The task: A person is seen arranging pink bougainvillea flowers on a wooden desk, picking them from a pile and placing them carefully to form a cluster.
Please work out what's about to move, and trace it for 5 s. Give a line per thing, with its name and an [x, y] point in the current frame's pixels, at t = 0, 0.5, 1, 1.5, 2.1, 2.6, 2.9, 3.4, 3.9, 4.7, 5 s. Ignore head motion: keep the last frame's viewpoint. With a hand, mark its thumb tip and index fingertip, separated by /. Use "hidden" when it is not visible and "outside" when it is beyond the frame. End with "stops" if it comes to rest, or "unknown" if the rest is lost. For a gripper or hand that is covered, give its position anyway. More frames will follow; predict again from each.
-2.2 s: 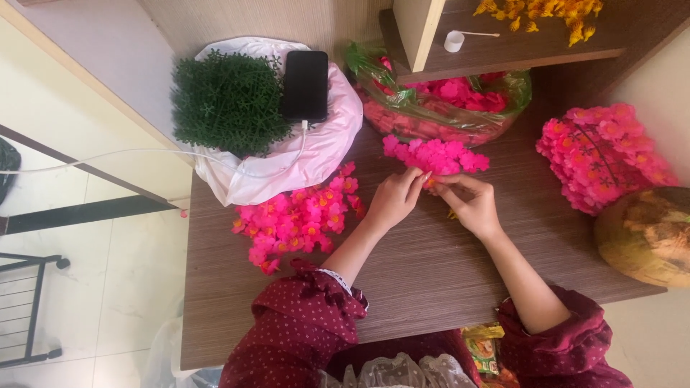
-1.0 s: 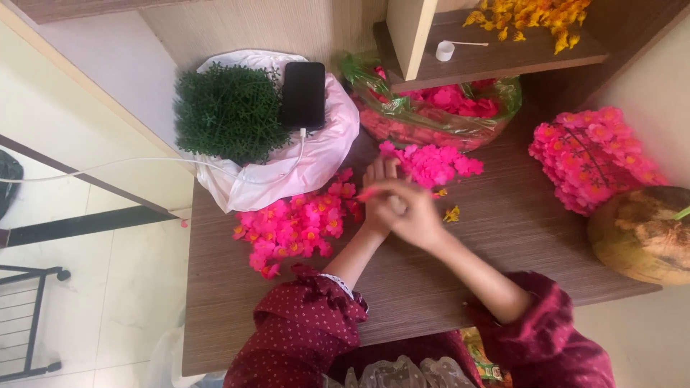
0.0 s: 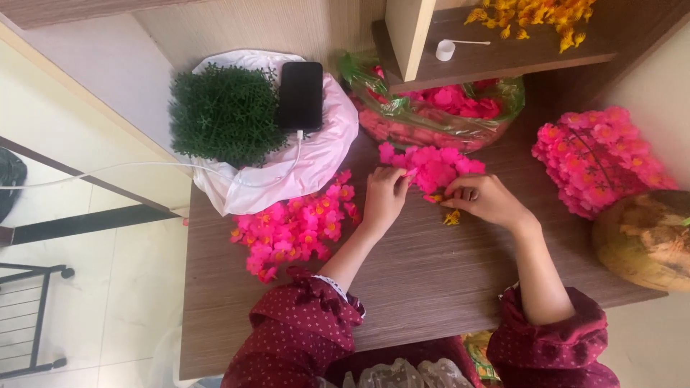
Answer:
yellow flower stamen: [433, 198] [427, 196] [416, 194] [418, 192] [419, 190] [421, 182] stops
left hand: [409, 180]/[409, 178] [416, 178]/[416, 170] [415, 176]/[413, 167] [407, 176]/[410, 162] [407, 175]/[409, 162] [415, 179]/[420, 168] [418, 180]/[422, 171] [414, 181]/[419, 169] [416, 183]/[425, 175] [417, 180]/[423, 165] [419, 183]/[417, 162]
right hand: [447, 206]/[446, 194] [435, 199]/[433, 191] [419, 201]/[415, 189] [423, 195]/[417, 189] [424, 194]/[416, 188] [426, 185]/[423, 181] stops

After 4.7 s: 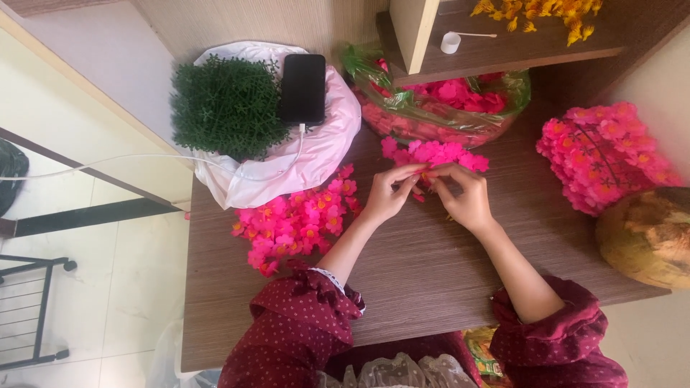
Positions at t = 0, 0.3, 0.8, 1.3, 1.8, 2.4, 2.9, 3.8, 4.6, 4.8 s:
left hand: [420, 174]/[427, 159] [422, 178]/[420, 156] [415, 172]/[420, 165] [418, 169]/[420, 161] [413, 165]/[417, 157] [414, 167]/[408, 142] [415, 170]/[420, 158] [422, 175]/[431, 167] [419, 174]/[420, 164] [419, 174]/[421, 169]
right hand: [432, 178]/[427, 175] [432, 179]/[427, 173] [426, 180]/[422, 176] [427, 177]/[424, 173] [427, 177]/[422, 173] [436, 177]/[432, 169] [432, 178]/[427, 170] [430, 176]/[432, 152] [429, 176]/[426, 170] [433, 173]/[429, 166]

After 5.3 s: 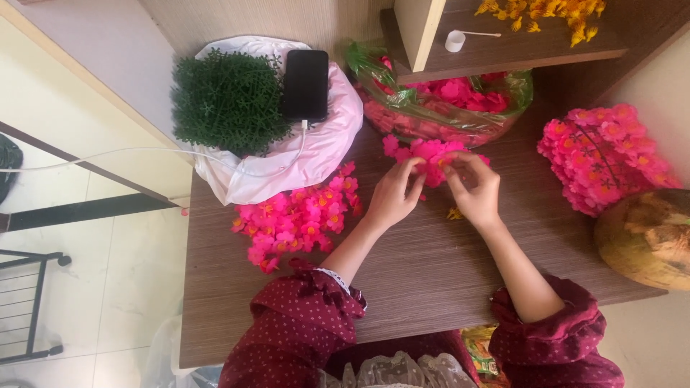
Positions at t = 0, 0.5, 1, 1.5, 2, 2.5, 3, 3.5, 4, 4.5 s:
pink artificial flower: [433, 169] [341, 194] hidden hidden hidden hidden hidden hidden hidden hidden
pink artificial flower: hidden hidden hidden hidden [397, 149] [414, 152] [425, 161] [430, 162] stops
left hand: [423, 180]/[424, 164] [421, 184]/[430, 159] [430, 185]/[433, 165] [411, 156]/[405, 140] [402, 153]/[397, 148] [412, 152]/[412, 146] [424, 161]/[427, 156] [425, 162]/[429, 157] stops
right hand: [445, 168]/[446, 156] [356, 209]/[347, 203] [453, 213]/[456, 197] [449, 219]/[447, 211] [437, 189]/[432, 183] [439, 168]/[436, 158] [434, 173]/[432, 166] [435, 170]/[437, 162] stops

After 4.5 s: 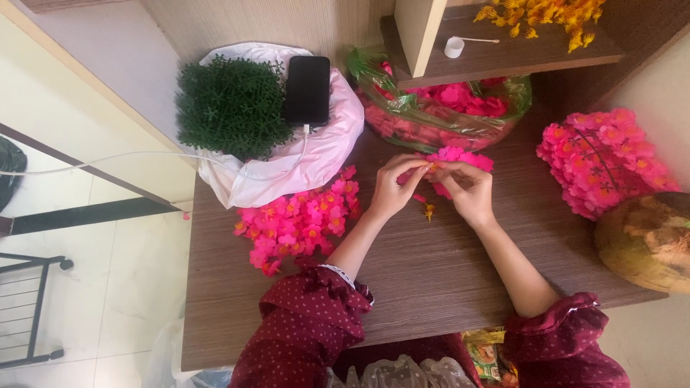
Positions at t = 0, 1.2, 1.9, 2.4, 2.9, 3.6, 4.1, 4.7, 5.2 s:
pink artificial flower: [432, 168] [432, 166] [414, 172] hidden hidden hidden hidden hidden hidden
left hand: [426, 167]/[430, 164] [426, 170]/[430, 167] [401, 167]/[395, 158] [412, 174]/[403, 167] [412, 166]/[412, 156] [420, 169]/[418, 165] [420, 167]/[420, 163] [422, 173]/[423, 166] [425, 172]/[426, 162]
right hand: [434, 171]/[434, 162] [431, 174]/[434, 156] [416, 183]/[417, 172] [406, 197]/[394, 190] [427, 215]/[426, 207] [428, 208]/[424, 196] [427, 201]/[425, 195] [431, 195]/[428, 184] [438, 180]/[435, 170]

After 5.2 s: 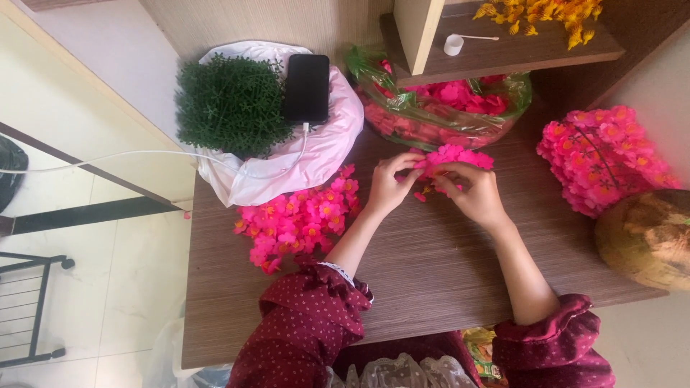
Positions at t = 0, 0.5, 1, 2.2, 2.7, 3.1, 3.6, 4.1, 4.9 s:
pink artificial flower: [424, 166] [429, 168] [432, 168] [394, 185] hidden hidden hidden hidden hidden
pink artificial flower: hidden hidden hidden [414, 157] [415, 157] [417, 160] [417, 159] [415, 158] [427, 169]
left hand: [425, 170]/[426, 160] [424, 165]/[427, 161] [425, 168]/[430, 164] [416, 178]/[409, 171] [419, 166]/[418, 157] [418, 166]/[420, 152] [416, 163]/[415, 155] [409, 157]/[409, 151] [425, 169]/[427, 164]
right hand: [438, 178]/[434, 168] [434, 179]/[431, 173] [429, 176]/[436, 151] [393, 196]/[392, 190] [429, 186]/[426, 179] [432, 184]/[432, 180] [424, 184]/[419, 176] [422, 184]/[418, 179] [430, 177]/[432, 171]

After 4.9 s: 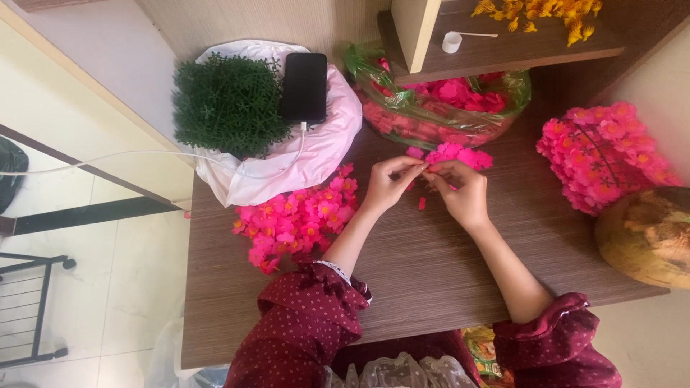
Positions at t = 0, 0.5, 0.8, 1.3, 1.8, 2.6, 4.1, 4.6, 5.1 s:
handful of yellow flower stamens: hidden hidden hidden hidden hidden hidden outside outside [510, 128]
left hand: [423, 167]/[425, 162] [421, 167]/[423, 161] [424, 170]/[426, 164] [426, 171]/[427, 165] [409, 156]/[411, 147] [420, 171]/[417, 163] [422, 165]/[419, 157] [422, 164]/[420, 156] [419, 169]/[417, 160]
right hand: [428, 176]/[430, 169] [429, 178]/[429, 169] [425, 176]/[433, 160] [426, 177]/[423, 164] [444, 166]/[446, 156] [429, 123]/[439, 100] outside outside [494, 118]/[483, 134]

